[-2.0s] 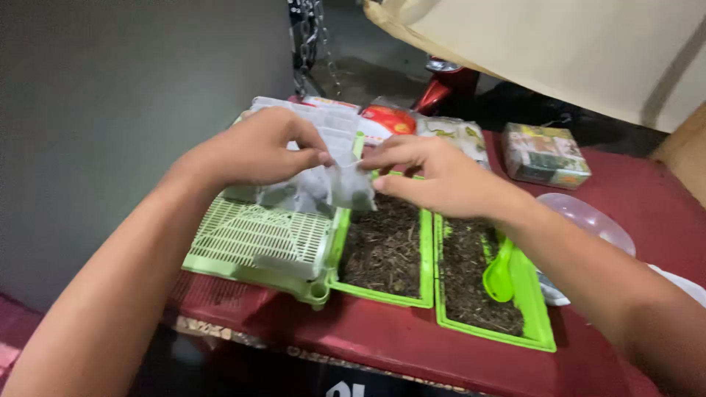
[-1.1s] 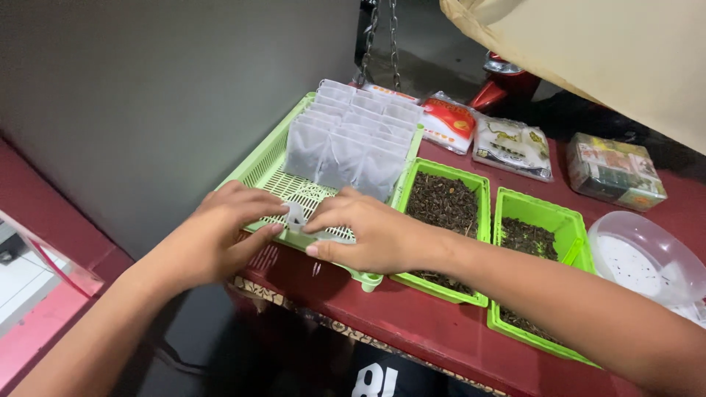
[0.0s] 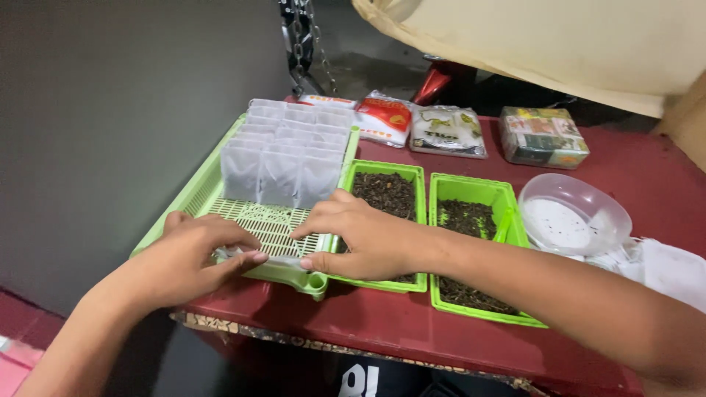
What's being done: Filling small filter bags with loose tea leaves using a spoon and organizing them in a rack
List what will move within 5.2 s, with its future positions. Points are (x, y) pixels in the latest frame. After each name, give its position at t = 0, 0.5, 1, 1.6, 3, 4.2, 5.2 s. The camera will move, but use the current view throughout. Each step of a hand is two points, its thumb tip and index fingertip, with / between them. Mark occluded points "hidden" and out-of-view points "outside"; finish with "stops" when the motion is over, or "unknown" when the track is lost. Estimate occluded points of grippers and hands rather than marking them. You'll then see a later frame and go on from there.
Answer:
left hand: (261, 260)/(257, 260) (330, 243)/(321, 232) (294, 271)/(284, 253) (223, 206)/(227, 217) (312, 188)/(294, 200) (281, 200)/(283, 204) (268, 190)/(285, 194)
right hand: (302, 266)/(290, 240) (377, 256)/(357, 228) (363, 263)/(341, 234) (284, 200)/(284, 196) (374, 184)/(363, 185) (307, 205)/(303, 207) (310, 205)/(308, 207)

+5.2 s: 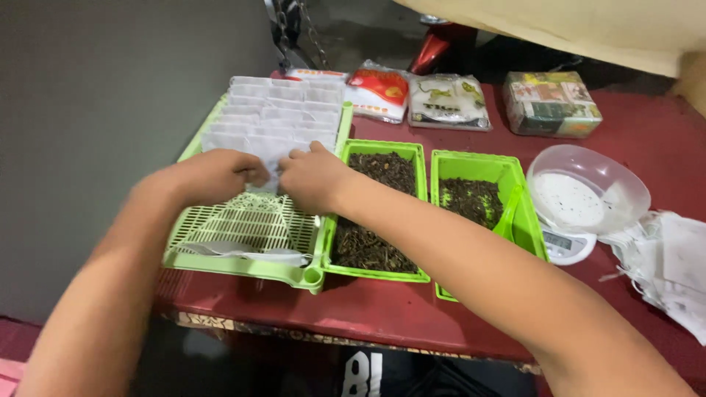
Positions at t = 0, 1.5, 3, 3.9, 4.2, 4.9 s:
left hand: (247, 176)/(267, 179) (498, 168)/(487, 165) (699, 268)/(703, 271) outside (699, 262)/outside outside
right hand: (295, 189)/(294, 191) (516, 189)/(532, 183) outside outside outside outside

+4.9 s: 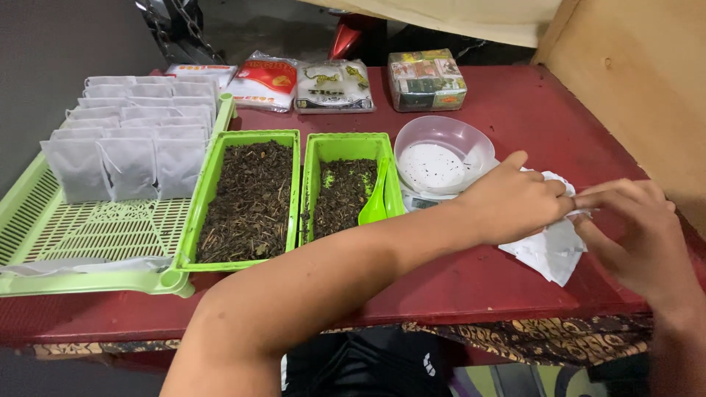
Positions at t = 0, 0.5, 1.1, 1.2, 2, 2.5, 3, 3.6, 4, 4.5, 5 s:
white filter bag: (574, 212) (351, 70) (321, 112) (313, 127) (326, 135) (329, 153) (323, 142) (325, 144) (329, 148) (339, 160) (341, 163)
left hand: (547, 211)/(559, 210) (338, 109)/(334, 94) (310, 135)/(313, 120) (301, 127)/(299, 102) (310, 132)/(301, 82) (323, 155)/(330, 107) (325, 162)/(317, 98) (327, 185)/(324, 106) (328, 185)/(325, 132) (331, 188)/(337, 137) (328, 185)/(339, 143)
right hand: (579, 220)/(573, 212) (366, 104)/(356, 96) (341, 148)/(335, 157) (341, 151)/(331, 163) (355, 126)/(353, 104) (344, 162)/(360, 162) (354, 149)/(347, 164) (339, 173)/(321, 162) (335, 165)/(339, 177) (342, 165)/(351, 168) (345, 170)/(340, 165)

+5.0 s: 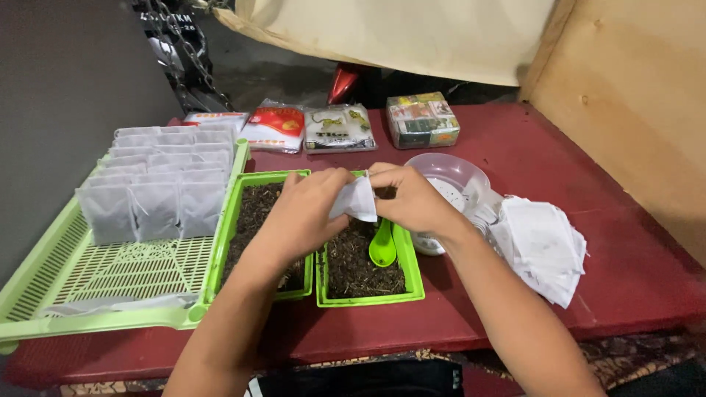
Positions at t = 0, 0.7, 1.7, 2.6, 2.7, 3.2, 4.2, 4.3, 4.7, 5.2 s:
white filter bag: (355, 200) (352, 204) (350, 191) (343, 182) (342, 182) (343, 183) (342, 198) (342, 197) (338, 185) (336, 185)
green plastic spoon: (383, 245) (383, 245) (362, 255) (369, 198) (363, 207) (355, 245) (376, 181) (368, 182) (350, 184) (346, 188)
left hand: (343, 220)/(352, 182) (339, 224)/(348, 190) (343, 215)/(346, 180) (340, 205)/(336, 179) (340, 205)/(335, 178) (340, 206)/(336, 179) (338, 220)/(328, 197) (339, 218)/(328, 199) (350, 205)/(329, 176) (334, 197)/(334, 184)
right hand: (359, 206)/(354, 201) (382, 205)/(378, 198) (359, 212)/(368, 208) (374, 176)/(370, 172) (372, 181)/(368, 184) (357, 210)/(353, 213) (417, 134)/(412, 147) (407, 137)/(400, 148) (374, 166)/(366, 164) (366, 178)/(359, 173)

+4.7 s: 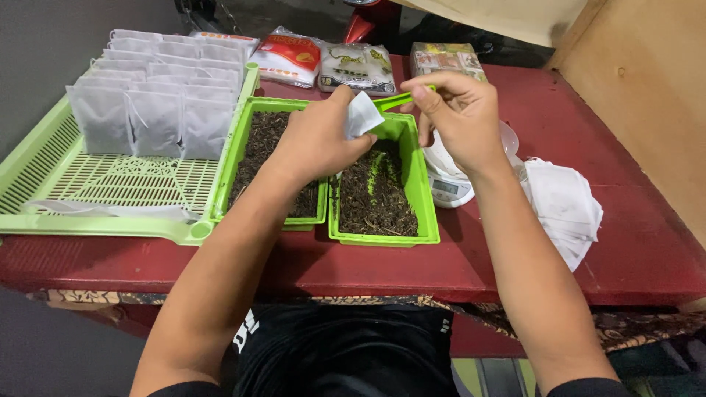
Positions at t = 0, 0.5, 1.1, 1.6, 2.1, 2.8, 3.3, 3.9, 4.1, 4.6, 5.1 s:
white filter bag: (362, 116) (360, 115) (358, 104) (348, 94) (348, 96) (352, 104) (353, 106) (357, 117) (359, 126) stops
green plastic spoon: (386, 104) (376, 112) (373, 97) (363, 84) (376, 75) (369, 168) (376, 165) (410, 125) (414, 130) (389, 158) (382, 159)
left hand: (373, 138)/(353, 106) (356, 128)/(358, 114) (351, 122)/(357, 116) (343, 111)/(345, 103) (345, 111)/(343, 118) (359, 124)/(344, 108) (358, 126)/(344, 106) (368, 151)/(347, 116) (371, 163)/(347, 130) (365, 159)/(352, 123) (366, 161)/(352, 126)
right hand: (413, 89)/(403, 87) (398, 106)/(391, 100) (407, 91)/(398, 86) (413, 87)/(405, 79) (445, 64)/(439, 61) (397, 144)/(391, 149) (406, 127)/(396, 136) (458, 73)/(448, 84) (451, 68)/(444, 87) (391, 127)/(387, 130) (378, 137)/(391, 143)

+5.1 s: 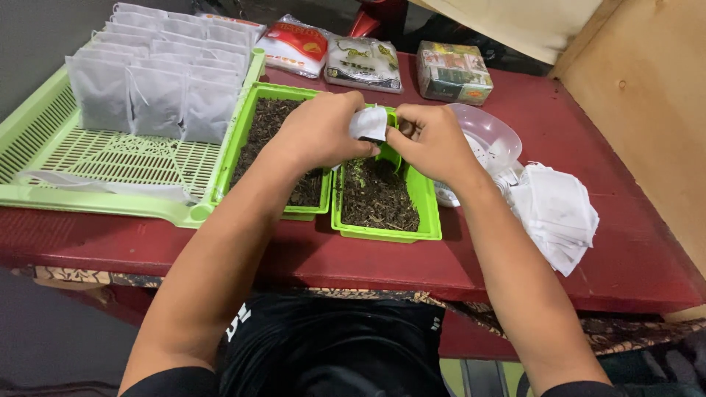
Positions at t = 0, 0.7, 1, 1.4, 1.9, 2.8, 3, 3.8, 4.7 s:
white filter bag: (368, 124) (367, 128) (367, 128) (365, 134) (366, 133) (377, 144) (377, 142) (385, 148) (389, 148)
green plastic spoon: (389, 154) (416, 126) (407, 142) (371, 181) (404, 144) (400, 126) (398, 127) (414, 131) (415, 130)
left hand: (373, 155)/(361, 119) (372, 162)/(351, 128) (370, 161)/(355, 126) (366, 159)/(356, 125) (369, 160)/(358, 124) (377, 172)/(378, 129) (379, 162)/(380, 131) (393, 170)/(371, 159) (392, 181)/(380, 162)
right hand: (386, 132)/(399, 139) (447, 88)/(435, 91) (420, 110)/(420, 121) (373, 153)/(378, 163) (424, 102)/(427, 113) (409, 103)/(405, 112) (407, 100)/(401, 108) (430, 74)/(430, 102) (425, 79)/(431, 103)

